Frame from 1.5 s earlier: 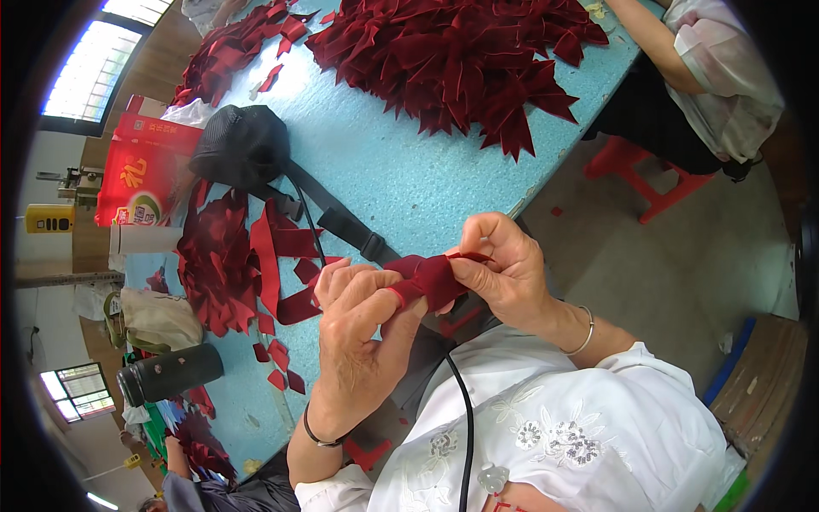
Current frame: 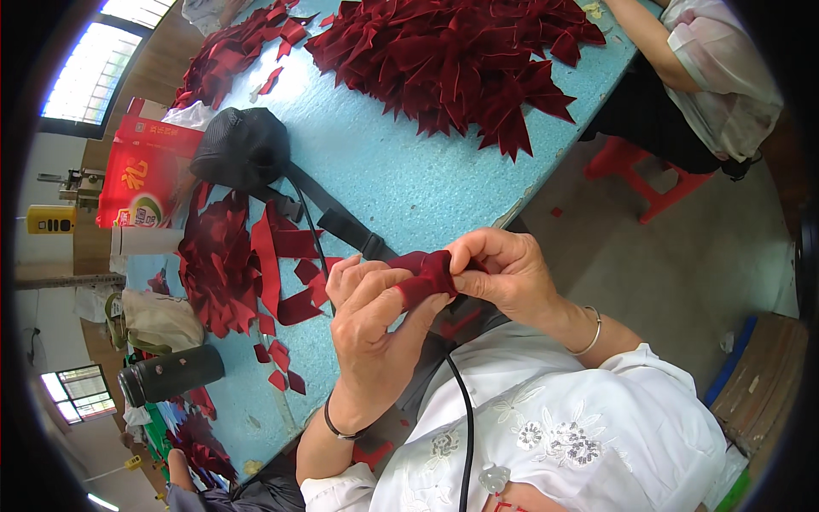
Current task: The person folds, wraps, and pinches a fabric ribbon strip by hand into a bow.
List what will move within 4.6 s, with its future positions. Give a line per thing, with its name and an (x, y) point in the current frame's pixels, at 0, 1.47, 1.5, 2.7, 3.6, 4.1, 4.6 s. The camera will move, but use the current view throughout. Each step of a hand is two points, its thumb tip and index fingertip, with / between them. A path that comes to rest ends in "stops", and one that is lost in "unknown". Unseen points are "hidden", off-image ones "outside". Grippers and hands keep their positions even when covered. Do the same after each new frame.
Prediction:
left hand: (442, 305)/(424, 297) (426, 303)/(413, 308) (425, 304)/(414, 309) (422, 317)/(417, 312) (426, 310)/(418, 308) (413, 310)/(410, 303) (434, 316)/(426, 295)
right hand: (453, 278)/(454, 268) (449, 290)/(434, 279) (449, 290)/(434, 279) (448, 301)/(434, 285) (445, 293)/(443, 283) stops

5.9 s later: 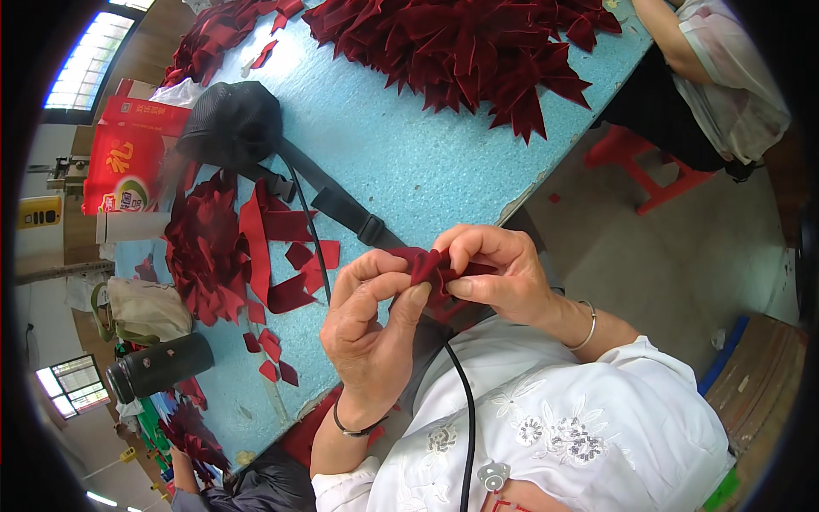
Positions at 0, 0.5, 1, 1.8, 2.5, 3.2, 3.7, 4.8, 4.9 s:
dark red velvet ribbon: (431, 269) (427, 270) (427, 281) (423, 275) (423, 283) (430, 285) stops
left hand: (425, 291)/(411, 281) (427, 292)/(411, 276) (406, 318)/(388, 284) (419, 312)/(408, 282) (432, 314)/(426, 277) (431, 309)/(418, 284) (437, 306)/(421, 293) (423, 302)/(419, 289) (431, 305)/(427, 294)
right hand: (455, 289)/(458, 277) (455, 280)/(452, 277) (460, 273)/(456, 270) (458, 281)/(441, 269) (450, 296)/(437, 276) (456, 297)/(458, 289) (464, 305)/(465, 298) stops

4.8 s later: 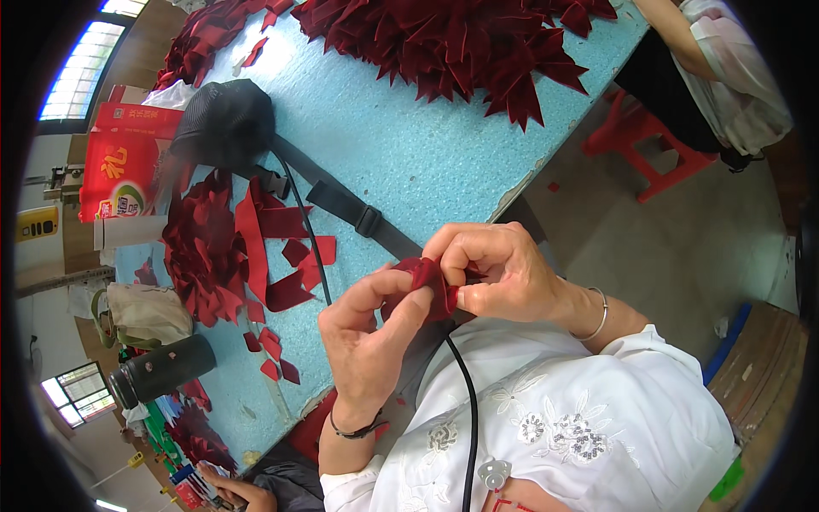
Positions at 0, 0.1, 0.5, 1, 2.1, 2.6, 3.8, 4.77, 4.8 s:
left hand: (421, 295)/(416, 282) (429, 298)/(425, 287) (411, 294)/(417, 279) (416, 296)/(421, 272) (421, 293)/(422, 268) (407, 274)/(409, 259) (415, 293)/(414, 274) (435, 291)/(419, 282) (434, 292)/(420, 283)
right hand: (461, 298)/(464, 293) (457, 297)/(463, 291) (448, 302)/(443, 282) (448, 295)/(444, 280) (451, 286)/(447, 272) (450, 275)/(446, 262) (467, 264)/(462, 258) (470, 279)/(469, 274) (469, 279)/(469, 274)

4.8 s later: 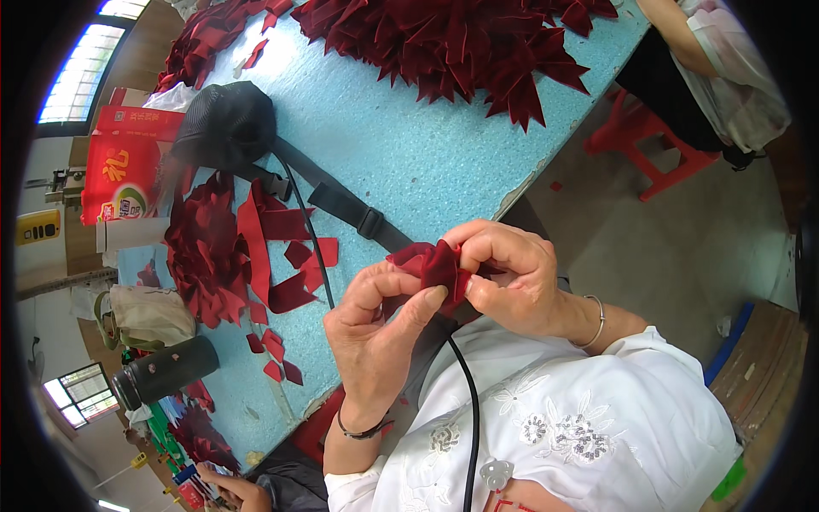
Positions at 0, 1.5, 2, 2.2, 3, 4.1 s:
dark red velvet ribbon: (439, 269) (440, 268) (435, 261) (435, 261) (436, 253) (437, 250)
left hand: (437, 293)/(422, 285) (412, 279)/(409, 278) (412, 270)/(407, 269) (414, 271)/(410, 272) (415, 268)/(411, 270) (412, 264)/(407, 268)
right hand: (472, 281)/(471, 276) (463, 278)/(461, 269) (456, 289)/(453, 270) (457, 283)/(452, 263) (461, 265)/(450, 253) (472, 250)/(459, 231)

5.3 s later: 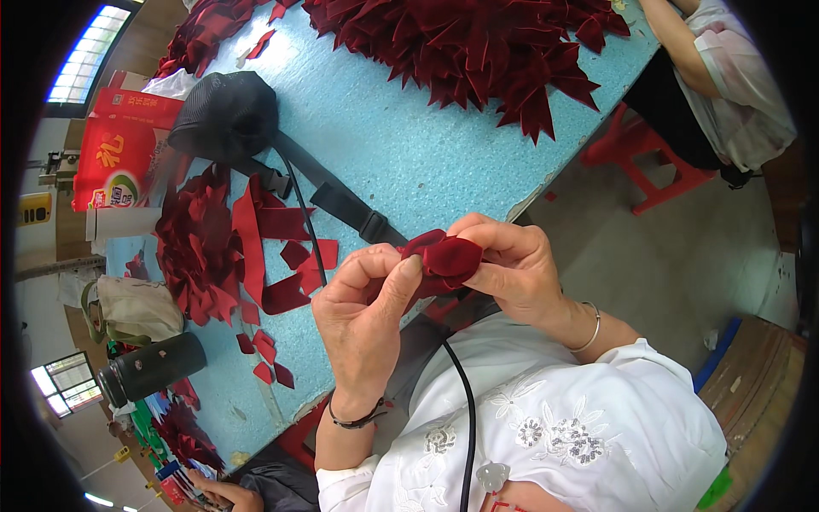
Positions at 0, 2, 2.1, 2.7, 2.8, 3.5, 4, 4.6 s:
dark red velvet ribbon: (443, 260) (450, 257) (452, 254) (482, 242) (483, 244) (438, 274) (454, 272) (448, 287)
left hand: (413, 262)/(412, 267) (435, 279)/(419, 274) (433, 278)/(417, 272) (438, 317)/(409, 300) (449, 320)/(411, 304) (406, 305)/(357, 284) (420, 298)/(382, 275) (411, 309)/(373, 273)
right hand: (465, 268)/(448, 256) (455, 250)/(450, 238) (458, 246)/(450, 235) (508, 199)/(462, 221) (502, 205)/(462, 221) (480, 241)/(447, 231) (489, 246)/(458, 227) (478, 261)/(450, 237)

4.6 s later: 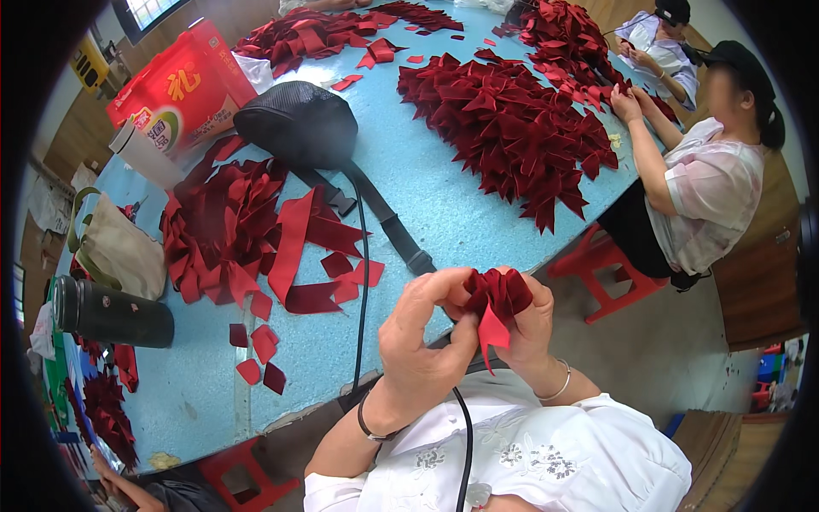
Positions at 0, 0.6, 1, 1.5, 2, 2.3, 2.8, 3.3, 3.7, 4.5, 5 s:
dark red velvet ribbon: (496, 300) (497, 306) (498, 306) (480, 312) (472, 315) (471, 307) (480, 303) (475, 306) (476, 314) (472, 311) (465, 315)
left hand: (465, 313)/(465, 271) (467, 307)/(471, 277) (463, 304)/(478, 277) (454, 311)/(460, 276) (450, 301)/(439, 279) (442, 295)/(436, 270) (447, 301)/(450, 301) (459, 313)/(441, 316) (466, 342)/(438, 316) (466, 345)/(441, 316) (439, 318)/(432, 313)
right hand: (513, 290)/(497, 271) (513, 297)/(497, 287) (516, 295)/(501, 290) (499, 303)/(492, 297) (489, 309)/(484, 302) (492, 304)/(484, 298) (502, 292)/(484, 289) (495, 291)/(477, 292) (498, 290)/(479, 294) (493, 289)/(476, 291) (485, 298)/(466, 302)

